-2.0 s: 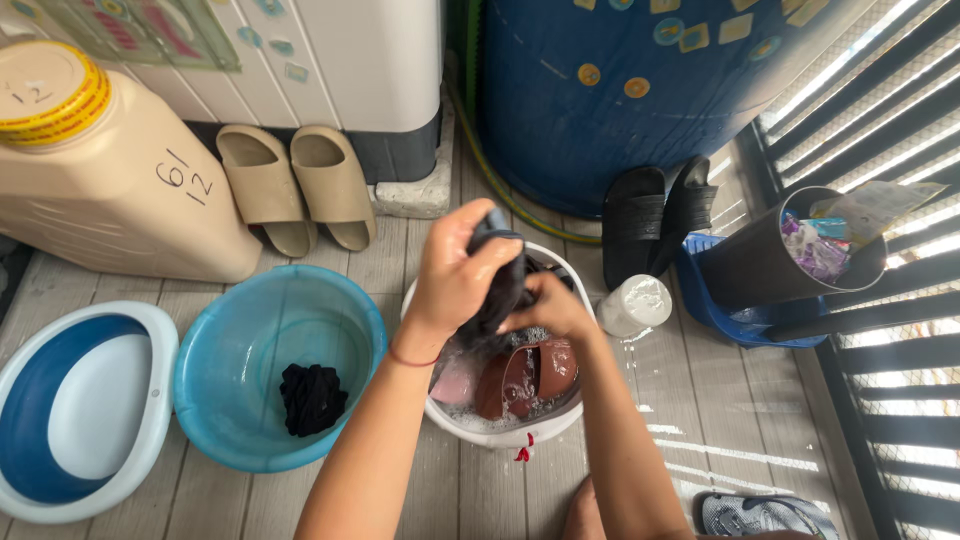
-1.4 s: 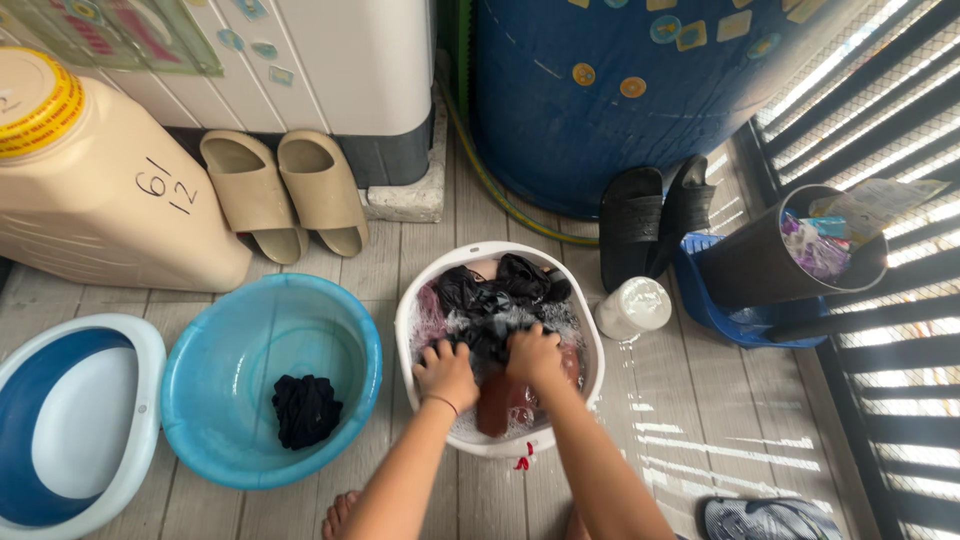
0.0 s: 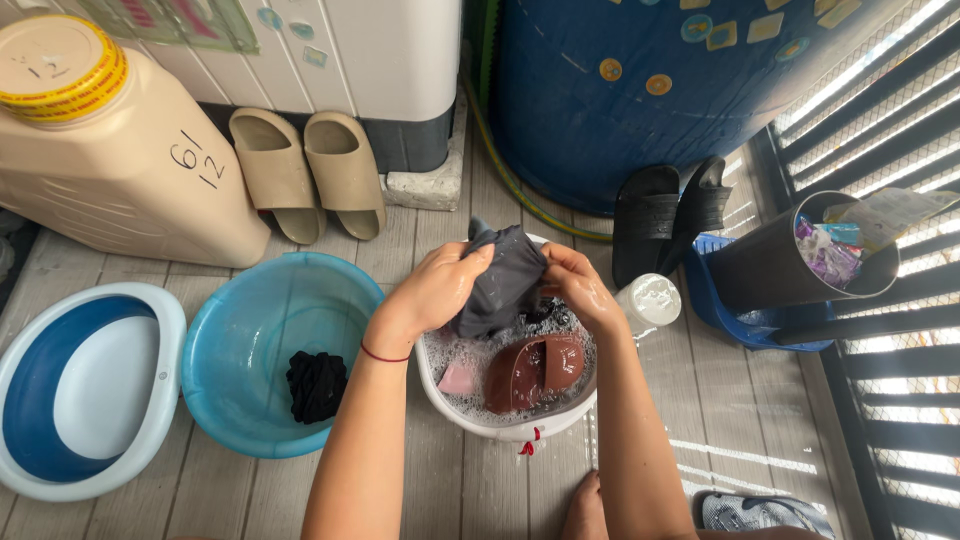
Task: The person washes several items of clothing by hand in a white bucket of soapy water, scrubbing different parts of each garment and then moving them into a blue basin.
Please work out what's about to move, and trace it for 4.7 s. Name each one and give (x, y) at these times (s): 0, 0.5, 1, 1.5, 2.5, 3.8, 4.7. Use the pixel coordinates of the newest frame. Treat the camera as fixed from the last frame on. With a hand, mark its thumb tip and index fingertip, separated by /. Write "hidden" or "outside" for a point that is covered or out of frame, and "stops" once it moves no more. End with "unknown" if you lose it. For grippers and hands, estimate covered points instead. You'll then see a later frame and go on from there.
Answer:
dark gray underwear with lettered waistband: (501, 279) (471, 275) (494, 316) (496, 333) (486, 297) (508, 263) (496, 308)
left hand: (490, 249)/(486, 280) (405, 219)/(426, 215) (478, 341)/(460, 325) (483, 353)/(480, 353) (443, 277)/(429, 291) (507, 208)/(507, 207) (485, 278)/(495, 284)
right hand: (540, 272)/(532, 271) (546, 295)/(552, 274) (519, 345)/(530, 336) (507, 353)/(520, 341) (546, 285)/(540, 274) (489, 319)/(487, 283) (474, 311)/(494, 301)

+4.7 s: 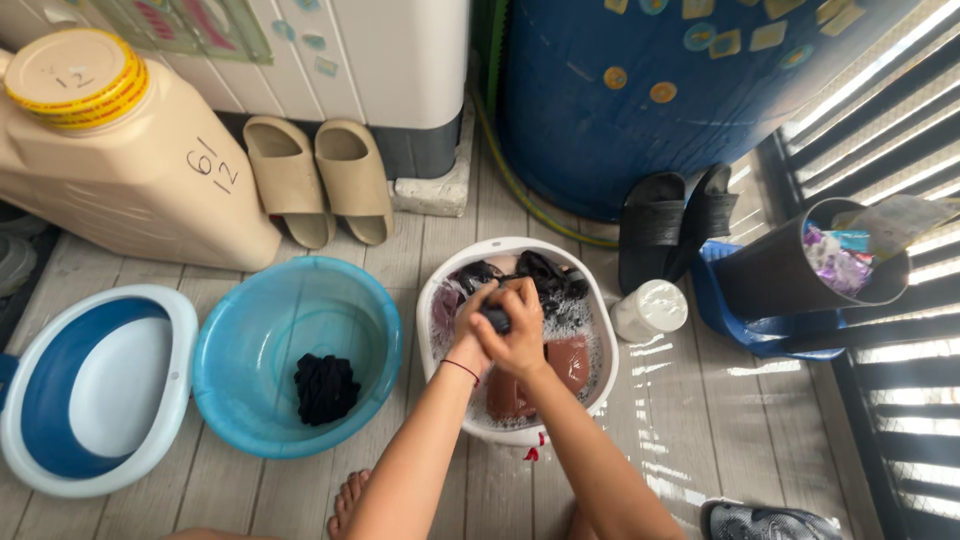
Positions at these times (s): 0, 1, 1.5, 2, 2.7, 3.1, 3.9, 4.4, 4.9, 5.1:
dark gray underwear with lettered waistband: (497, 314) (492, 353) (507, 279) (478, 289) (519, 279) (517, 281) (509, 288) (380, 263) (301, 323) (301, 323)
black underwear with gray band: (475, 276) (475, 276) (475, 276) (475, 276) (475, 276) (475, 276) (475, 276) (475, 276) (512, 298) (505, 309)
left hand: (486, 283)/(496, 289) (482, 362)/(469, 350) (493, 241)/(503, 267) (396, 292)/(412, 303) (506, 274)/(513, 235) (514, 275)/(540, 247) (508, 313)/(503, 303) (410, 287)/(396, 300) (474, 329)/(495, 301) (480, 342)/(490, 338)
right hand: (474, 316)/(494, 306) (492, 360)/(493, 338) (490, 330)/(492, 286) (548, 296)/(529, 265) (542, 291)/(508, 271) (512, 301)/(507, 296) (504, 287)/(497, 267) (539, 292)/(548, 277) (499, 358)/(491, 352) (529, 337)/(531, 324)

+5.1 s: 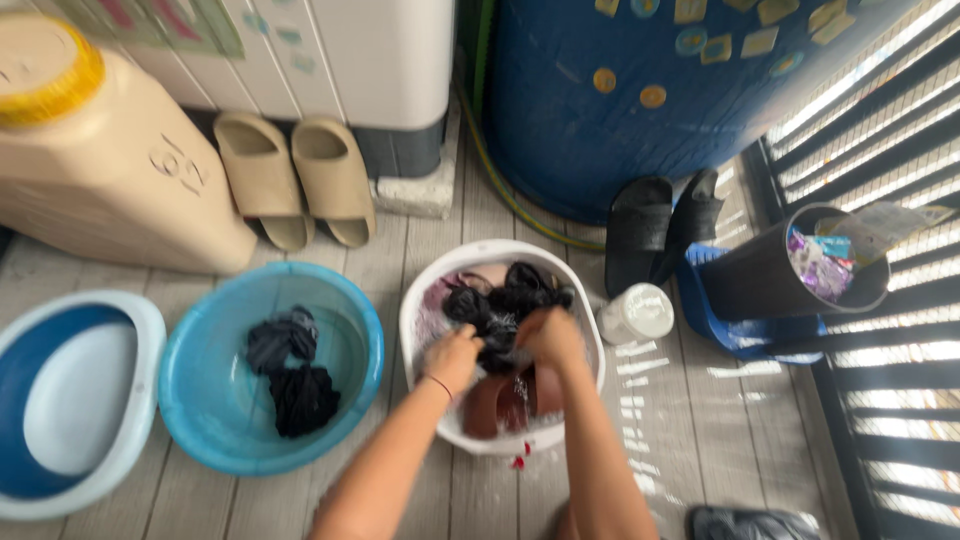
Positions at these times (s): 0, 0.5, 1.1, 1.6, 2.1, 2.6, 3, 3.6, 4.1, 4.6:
left hand: (469, 352)/(479, 348) (461, 386)/(452, 381) (484, 351)/(485, 326) (462, 318)/(458, 314) (478, 367)/(480, 329) (467, 356)/(468, 350) (468, 350)/(473, 334) (477, 326)/(456, 325) (454, 377)/(463, 332) (463, 358)/(467, 332)
right hand: (519, 347)/(521, 333) (528, 358)/(550, 333) (533, 314)/(531, 303) (523, 367)/(527, 320) (506, 393)/(507, 372) (512, 357)/(513, 328) (503, 350)/(515, 340) (524, 311)/(541, 290) (503, 382)/(502, 362) (523, 309)/(530, 280)

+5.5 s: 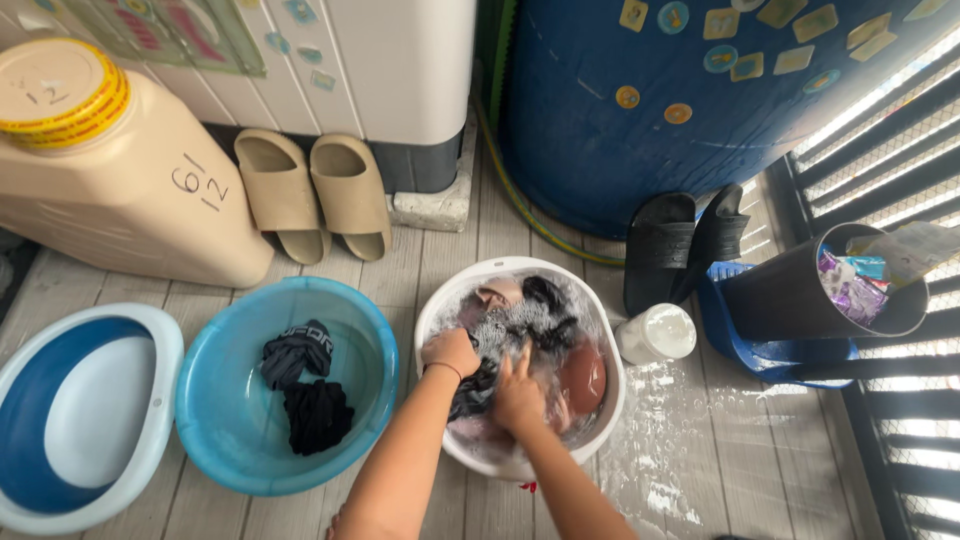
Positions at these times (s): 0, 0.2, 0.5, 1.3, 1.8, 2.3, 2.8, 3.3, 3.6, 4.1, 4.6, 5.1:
black underwear with gray band: (478, 381) (488, 380) (489, 375) (492, 369) (494, 373) (488, 364) (516, 289) (500, 337) (499, 342) (509, 360) (547, 316) (509, 317)
left hand: (468, 354)/(460, 340) (476, 354)/(470, 351) (525, 297)/(522, 300) (481, 378)/(486, 342) (475, 394)/(460, 379) (497, 341)/(483, 338) (476, 272)/(464, 256) (488, 366)/(483, 321) (499, 386)/(490, 336) (497, 367)/(489, 326) (541, 335)/(535, 295) (504, 271)/(494, 255)
right hand: (502, 405)/(507, 361) (508, 396)/(510, 361) (516, 347)/(519, 305) (501, 386)/(514, 348) (536, 386)/(539, 354) (531, 381)/(536, 344) (575, 302)/(583, 303) (530, 380)/(539, 326) (507, 382)/(520, 329) (534, 369)/(520, 348) (559, 315)/(570, 282) (522, 362)/(526, 338)

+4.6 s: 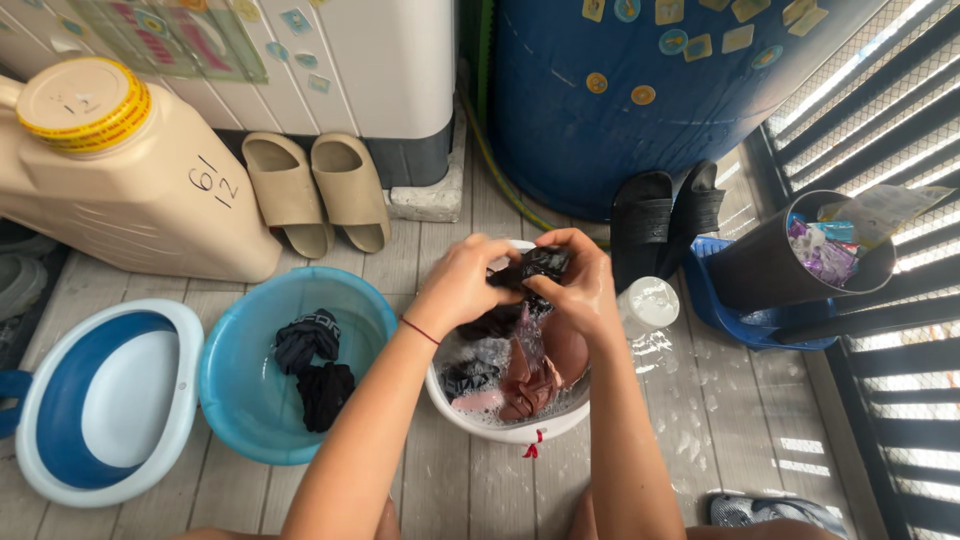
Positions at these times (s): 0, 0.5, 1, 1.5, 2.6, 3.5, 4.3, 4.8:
black underwear with gray band: (521, 280) (487, 283) (471, 329) hidden (475, 309) (497, 260) (513, 268) (512, 223)
left hand: (516, 299)/(510, 263) (474, 234)/(464, 220) (463, 345)/(459, 315) (477, 375)/(473, 363) (479, 337)/(475, 319) (506, 263)/(501, 248) (481, 280)/(493, 256) (468, 253)/(478, 194)
right hand: (530, 279)/(539, 249) (505, 333)/(510, 311) (503, 342)/(483, 311) (476, 368)/(478, 358) (504, 349)/(511, 306) (491, 313)/(495, 292) (591, 270)/(550, 262) (519, 262)/(510, 242)

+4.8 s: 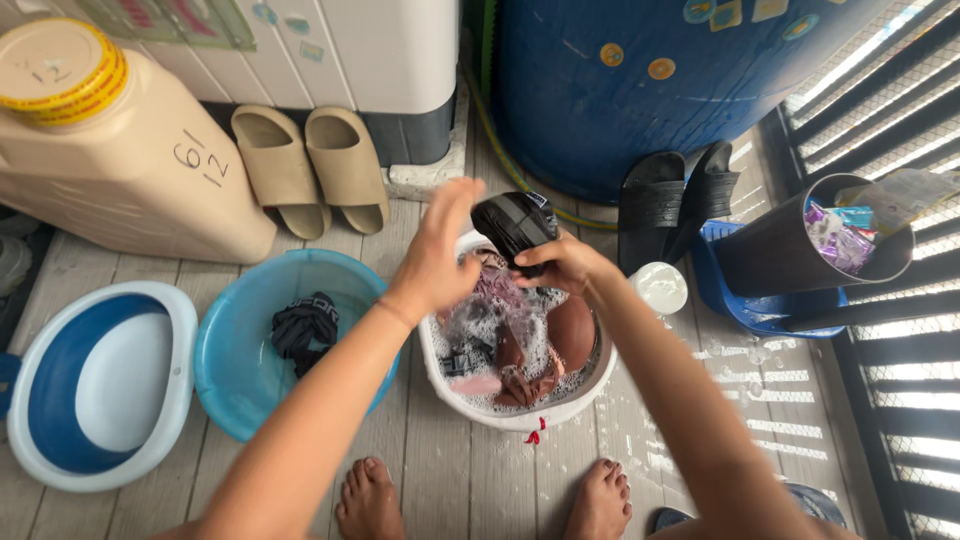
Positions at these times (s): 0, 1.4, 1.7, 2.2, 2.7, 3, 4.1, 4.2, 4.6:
black underwear with gray band: (514, 226) (414, 285) (276, 366) stops
mauve purple underwear: (498, 294) (498, 294) (461, 286) (475, 354) (490, 255) (513, 267) (483, 297) (486, 273) (527, 228)
light pink garment: (475, 386) (475, 386) (475, 386) (475, 386) (475, 386) (475, 386) (475, 386) (475, 386) (488, 335)
left hand: (466, 253)/(476, 192) (399, 297)/(394, 291) (385, 313)/(377, 299) (466, 359)/(463, 357) (505, 313)/(500, 290) (496, 307)/(489, 282) (459, 308)/(466, 310) (467, 295)/(472, 290) (506, 252)/(513, 236)
right hand: (520, 261)/(510, 238) (508, 298)/(498, 271) (485, 331)/(482, 309) (491, 368)/(486, 357) (508, 256)/(502, 249) (521, 265)/(514, 256) (491, 302)/(494, 292) (501, 262)/(511, 256) (530, 205)/(544, 206)

